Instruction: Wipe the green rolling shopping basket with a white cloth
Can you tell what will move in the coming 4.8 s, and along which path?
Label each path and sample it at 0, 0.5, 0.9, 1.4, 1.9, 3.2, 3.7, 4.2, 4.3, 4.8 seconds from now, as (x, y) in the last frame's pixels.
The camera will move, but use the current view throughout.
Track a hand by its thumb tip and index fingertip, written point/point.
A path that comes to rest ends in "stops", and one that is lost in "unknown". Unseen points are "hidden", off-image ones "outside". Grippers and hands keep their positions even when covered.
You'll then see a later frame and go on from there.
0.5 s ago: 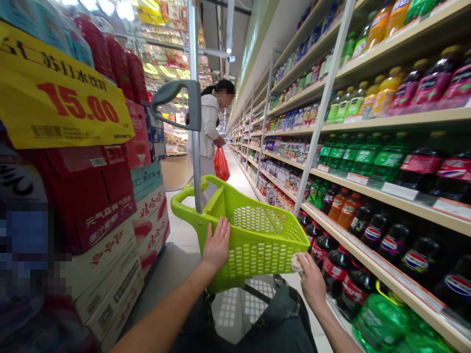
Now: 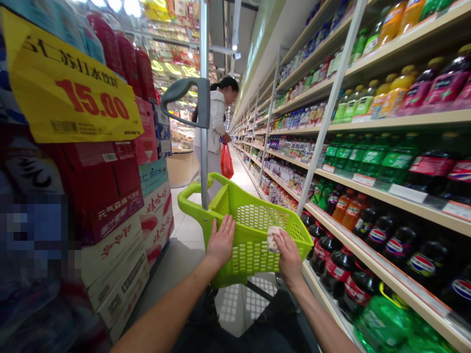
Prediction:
green rolling shopping basket: (247, 231) (245, 231) (245, 232) (245, 235) (240, 237) (238, 237) (242, 234) (247, 232) stops
white cloth: (274, 238) (251, 246) (231, 241) (208, 259) (196, 149) (195, 171) (236, 221) (270, 233) (296, 237) (302, 239)
left hand: (231, 241)/(235, 222) (221, 240)/(227, 221) (204, 236)/(211, 217) (183, 229)/(189, 207) (187, 223)/(194, 202) (186, 225)/(194, 202) (193, 218)/(196, 202) (205, 215)/(201, 206) stops
right hand: (285, 257)/(273, 242) (261, 255)/(249, 246) (240, 247)/(228, 239) (212, 248)/(201, 244) (205, 160)/(193, 151) (208, 181)/(195, 173) (246, 231)/(237, 220) (278, 240)/(269, 230) (301, 245)/(292, 234) (304, 247)/(295, 234)

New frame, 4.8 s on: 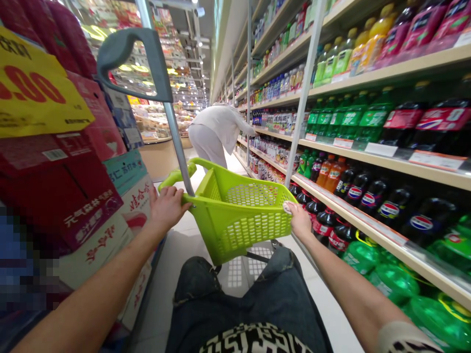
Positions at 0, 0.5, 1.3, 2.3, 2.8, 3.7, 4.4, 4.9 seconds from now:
green rolling shopping basket: (234, 207) (233, 208) (221, 207) (194, 212) (189, 215) (194, 213) (209, 208) (211, 207)
white cloth: (288, 207) (272, 208) (216, 205) (211, 200) (198, 197) (205, 200) (202, 199) (201, 197)
left hand: (190, 202)/(184, 195) (189, 202)/(183, 196) (199, 210)/(198, 202) (209, 214)/(207, 196) (194, 203)/(197, 186) (205, 204)/(200, 192) (198, 203)/(200, 189) (197, 196)/(202, 188)
right hand: (290, 214)/(281, 204) (279, 219)/(268, 206) (225, 216)/(211, 200) (226, 207)/(209, 196) (209, 205)/(193, 191) (224, 196)/(223, 188) (229, 194)/(227, 192) (235, 194)/(234, 198)

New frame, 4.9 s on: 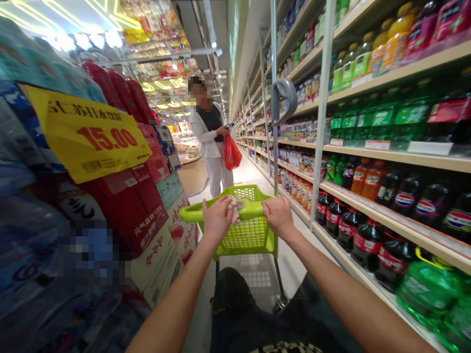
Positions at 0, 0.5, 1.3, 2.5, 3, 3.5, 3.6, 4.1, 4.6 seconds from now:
green rolling shopping basket: (243, 218) (240, 221) (226, 217) (237, 180) (249, 196) (236, 218) (238, 218) (236, 220) (230, 222)
white cloth: (234, 209) (223, 210) (250, 215) hidden hidden hidden (211, 206) (212, 212) (200, 214)
left hand: (231, 208)/(234, 201) (222, 209)/(225, 202) (243, 208)/(250, 203) unknown
right hand: (264, 205)/(263, 209) (268, 204)/(266, 207) (262, 205)/(258, 210) (264, 192)/(261, 194) (259, 196)/(258, 196) (273, 203)/(271, 195) (277, 204)/(273, 196) (275, 205)/(273, 198) (262, 208)/(263, 203)

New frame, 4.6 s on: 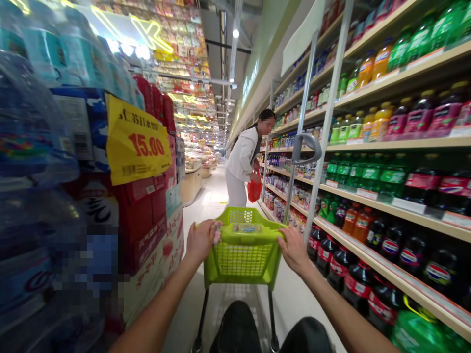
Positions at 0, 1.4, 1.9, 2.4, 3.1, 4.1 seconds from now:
green rolling shopping basket: (243, 245) (213, 235) (231, 235) (255, 241) (268, 237) (254, 237)
white cloth: (216, 232) hidden (251, 223) (282, 232) (272, 227) (276, 225)
left hand: (220, 226)/(223, 223) (247, 219)/(246, 220) (246, 224)/(248, 220) (273, 228)/(275, 224) (256, 231)/(254, 218) (243, 232)/(245, 220)
right hand: (278, 236)/(277, 230) (253, 218)/(254, 221) (265, 221)/(263, 215) (291, 225)/(287, 215) (282, 230)/(275, 222) (284, 227)/(276, 224)

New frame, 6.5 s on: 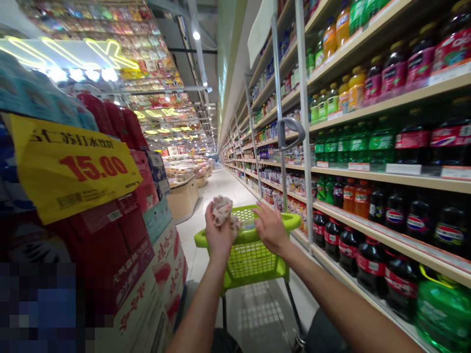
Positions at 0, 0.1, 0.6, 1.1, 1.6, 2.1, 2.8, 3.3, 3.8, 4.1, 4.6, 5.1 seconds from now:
green rolling shopping basket: (252, 245) (249, 244) (249, 247) (246, 247) (245, 247) (245, 247) (243, 248) (244, 248) (244, 248) (242, 251) stops
white cloth: (223, 213) (238, 217) (230, 229) (228, 226) (226, 230) (234, 232) (216, 232) (217, 232) (225, 231) (238, 234) (234, 237) (229, 236)
left hand: (231, 216)/(220, 204) (238, 223)/(232, 206) (230, 232)/(237, 220) (229, 231)/(231, 219) (226, 237)/(232, 225) (240, 240)/(247, 229) (219, 238)/(224, 227) (222, 237)/(227, 227) (223, 236)/(228, 225) (255, 235)/(261, 227) (249, 235)/(254, 226) (239, 238)/(245, 229)
right hand: (257, 222)/(251, 212) (268, 219)/(264, 211) (269, 226)/(263, 216) (266, 227)/(262, 216) (266, 229)/(262, 217) (268, 230)/(265, 218) (266, 231)/(262, 217) (268, 231)/(264, 217) (269, 231)/(265, 217) stops

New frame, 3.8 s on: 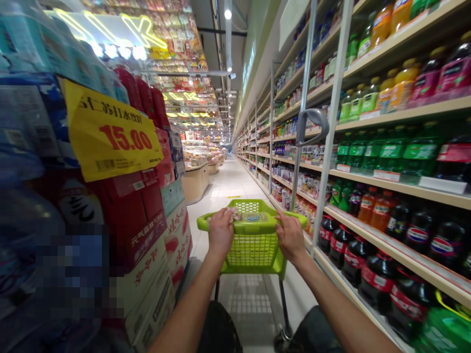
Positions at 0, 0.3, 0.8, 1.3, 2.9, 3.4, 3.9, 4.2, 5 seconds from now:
white cloth: (234, 216) (247, 221) (242, 223) (238, 221) hidden (249, 215) (291, 216) (263, 217) (301, 213)
left hand: (232, 220)/(238, 211) (264, 225)/(270, 218) (257, 224)/(264, 216) (247, 225)/(254, 218) unknown
right hand: (278, 223)/(275, 210) (279, 224)/(276, 210) (280, 225)/(277, 210) (280, 225)/(278, 211) (281, 223)/(278, 209) (246, 225)/(243, 215) (286, 218)/(286, 213) (265, 229)/(261, 220) (299, 208)/(298, 209)

